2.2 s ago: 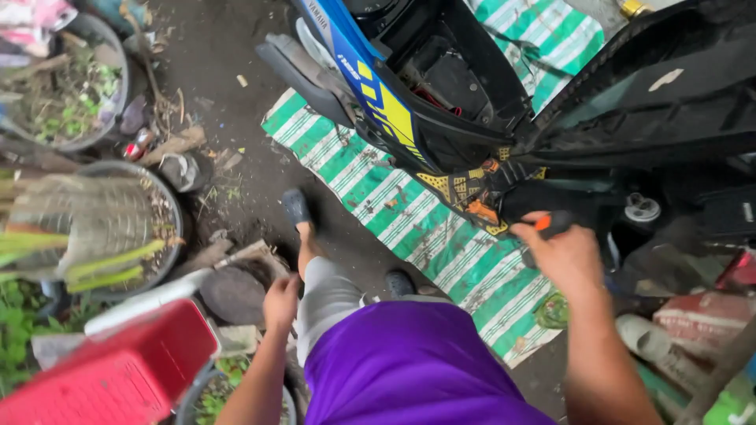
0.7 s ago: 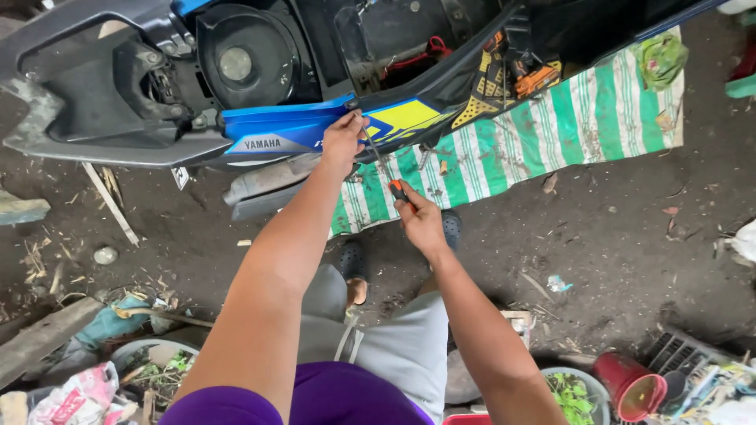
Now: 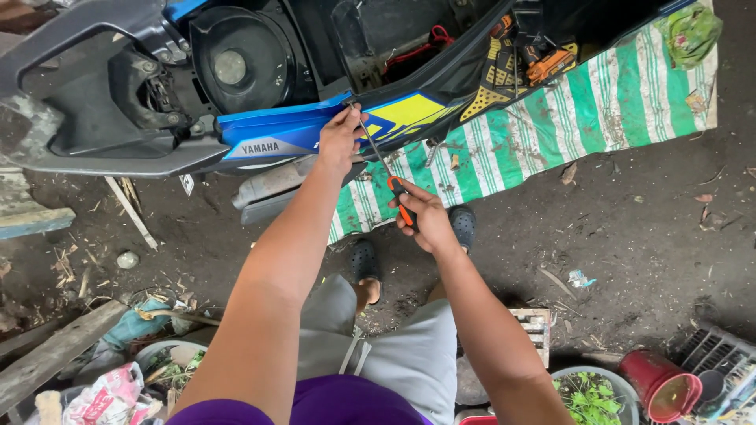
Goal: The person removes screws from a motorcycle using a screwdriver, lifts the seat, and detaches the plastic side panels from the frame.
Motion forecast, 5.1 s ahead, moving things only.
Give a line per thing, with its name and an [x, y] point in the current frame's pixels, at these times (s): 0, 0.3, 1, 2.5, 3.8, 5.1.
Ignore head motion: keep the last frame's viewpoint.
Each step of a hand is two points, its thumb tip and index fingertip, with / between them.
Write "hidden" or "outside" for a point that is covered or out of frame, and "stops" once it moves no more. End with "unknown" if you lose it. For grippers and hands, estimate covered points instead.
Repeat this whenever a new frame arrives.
left hand: [358, 108]/[357, 106] [356, 105]/[357, 106] [349, 115]/[362, 122] [332, 127]/[316, 93] [331, 128]/[314, 95] [364, 112]/[363, 115]
right hand: [402, 197]/[397, 179] [410, 192]/[395, 181] [389, 203]/[394, 177] [412, 204]/[398, 199] [392, 214]/[401, 186] [384, 167]/[384, 162]

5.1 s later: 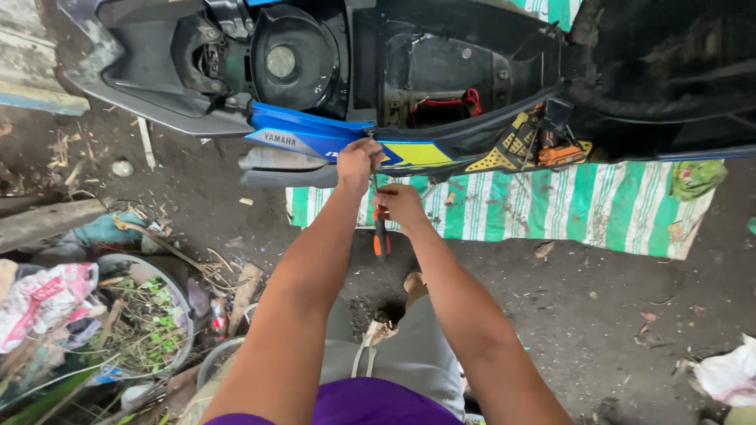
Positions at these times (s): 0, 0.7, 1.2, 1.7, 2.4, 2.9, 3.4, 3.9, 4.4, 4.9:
orange and black screwdriver: [378, 215] [369, 222] [374, 230] [358, 233] outside outside outside stops
left hand: [372, 143]/[371, 145] [372, 139]/[375, 142] [378, 143]/[374, 144] [311, 174]/[316, 173] [323, 39]/[328, 37] outside outside outside outside outside
right hand: [371, 196]/[374, 191] [368, 198]/[370, 191] [375, 214]/[376, 219] [363, 254]/[364, 240] outside outside outside outside outside outside

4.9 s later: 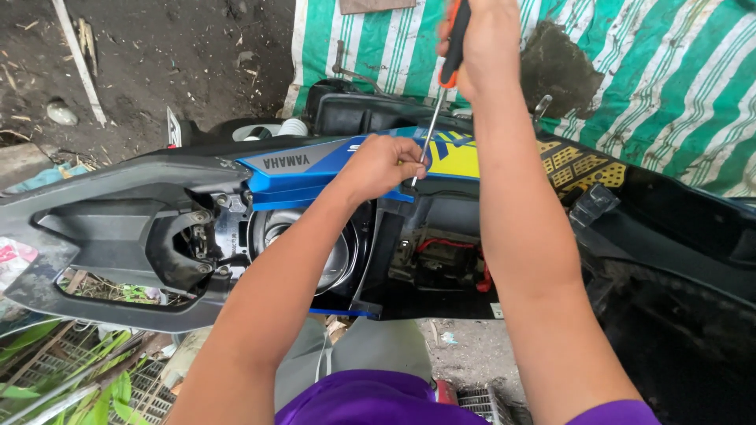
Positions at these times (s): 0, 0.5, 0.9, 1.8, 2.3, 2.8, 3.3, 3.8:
orange and black screwdriver: [446, 80] [448, 76] [452, 77] [449, 72] [446, 75] [526, 52] [507, 231] [453, 421]
left hand: [423, 170]/[420, 169] [432, 172]/[414, 166] [429, 164]/[425, 153] [412, 178]/[418, 174] [408, 192]/[424, 180] [417, 179]/[419, 184] [375, 191]/[372, 199] [319, 328]/[329, 323]
right hand: outside/[457, 8] [450, 24]/outside [442, 53]/[441, 49] [427, 99]/[426, 97] [432, 109]/[432, 102] [505, 81]/[501, 61] [486, 254]/[487, 257] outside

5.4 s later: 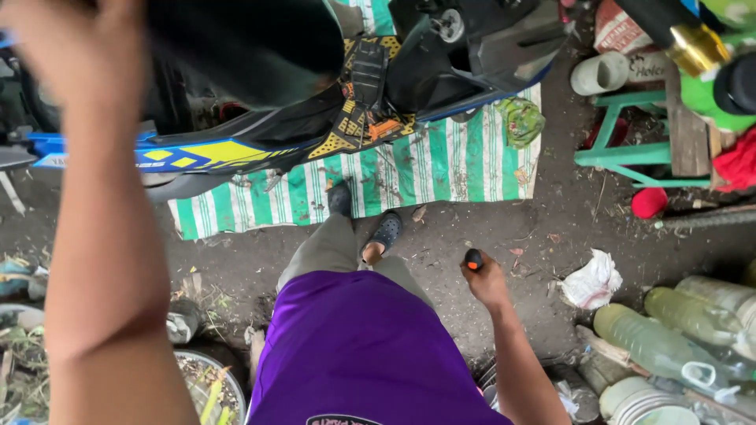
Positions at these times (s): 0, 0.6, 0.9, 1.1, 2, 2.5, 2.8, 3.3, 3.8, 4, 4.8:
orange and black screwdriver: [474, 261] [449, 220] [454, 214] [439, 191] [346, 246] [346, 253] [339, 241] [319, 197] [495, 203] [530, 185] [458, 234]
black motorcycle seat: [230, 47] [152, 71] [184, 86] stops
black plastic cover panel: [369, 73] [369, 73] [369, 73] [369, 73] [369, 73] [383, 63] [381, 109] [546, 200] [732, 97] [741, 80] [739, 59]
left hand: outside [25, 115]/[63, 146] [56, 146]/[83, 176] [214, 190]/[219, 201] [355, 247]/[349, 240] [355, 252]/[352, 247] [352, 243]/[349, 242] [342, 201]/[326, 195] [511, 213]/[500, 198] [546, 196]/[535, 180] [477, 238]/[461, 228]
right hand: [467, 267]/[466, 265] [443, 227]/[445, 222] [445, 220]/[450, 214] [430, 200]/[435, 191] [353, 116]/[380, 92] [389, 95]/[392, 89] [402, 145]/[398, 144] [555, 228]/[552, 223] [694, 121]/[693, 116] [722, 104]/[724, 109] [500, 194]/[510, 202]

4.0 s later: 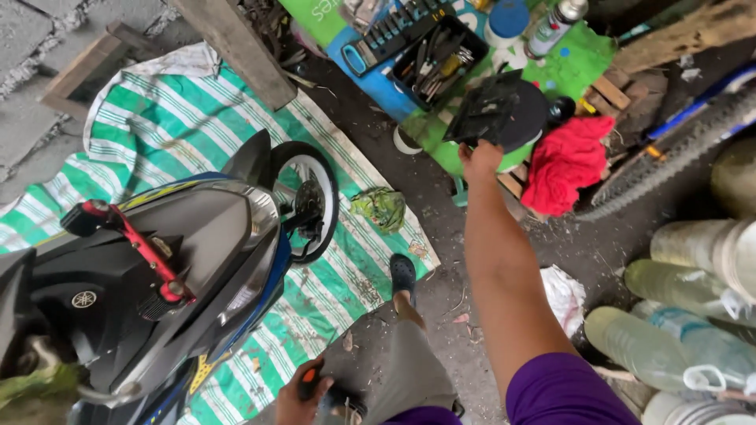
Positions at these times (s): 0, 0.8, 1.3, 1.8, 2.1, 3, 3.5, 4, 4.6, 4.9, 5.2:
orange and black screwdriver: [310, 378] outside outside outside outside outside [304, 389] [316, 376] [351, 344] [332, 361] [288, 400]
black plastic cover panel: [484, 109] [472, 91] stops
orange cordless impact driver: [179, 356] [179, 356] [179, 356] [192, 335] [213, 314] [376, 353] [500, 200] [581, 159] [559, 154] stops
left hand: [331, 378]/[321, 360] outside outside outside outside outside [319, 387]/[308, 371] [336, 372]/[323, 360] [365, 345]/[355, 332] [334, 366]/[324, 354] [290, 396]/[284, 386]
right hand: [481, 141]/[492, 138] [327, 360]/[345, 356] outside [222, 336]/[232, 317] [232, 317]/[239, 302] [387, 367]/[399, 351] [484, 216]/[502, 218] [549, 159]/[567, 179] [492, 170]/[531, 161] [348, 374]/[320, 348] outside/[257, 401]

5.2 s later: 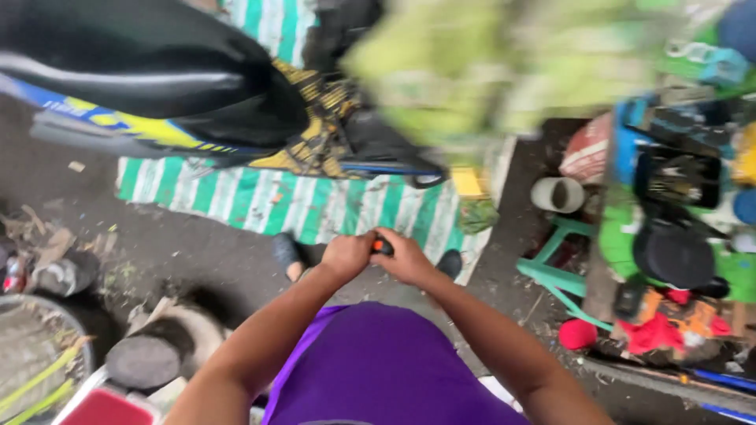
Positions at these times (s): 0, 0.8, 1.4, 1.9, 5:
orange and black screwdriver: [380, 246] [339, 146] [329, 124] [345, 93] hidden
left hand: [371, 245]/[371, 234] [276, 197]/[279, 202] [347, 128]/[335, 129] [340, 132]/[338, 118] [295, 163]/[288, 149]
right hand: [371, 253]/[373, 223] [335, 148]/[339, 140] [332, 121]/[334, 114] [353, 89]/[364, 88] unknown

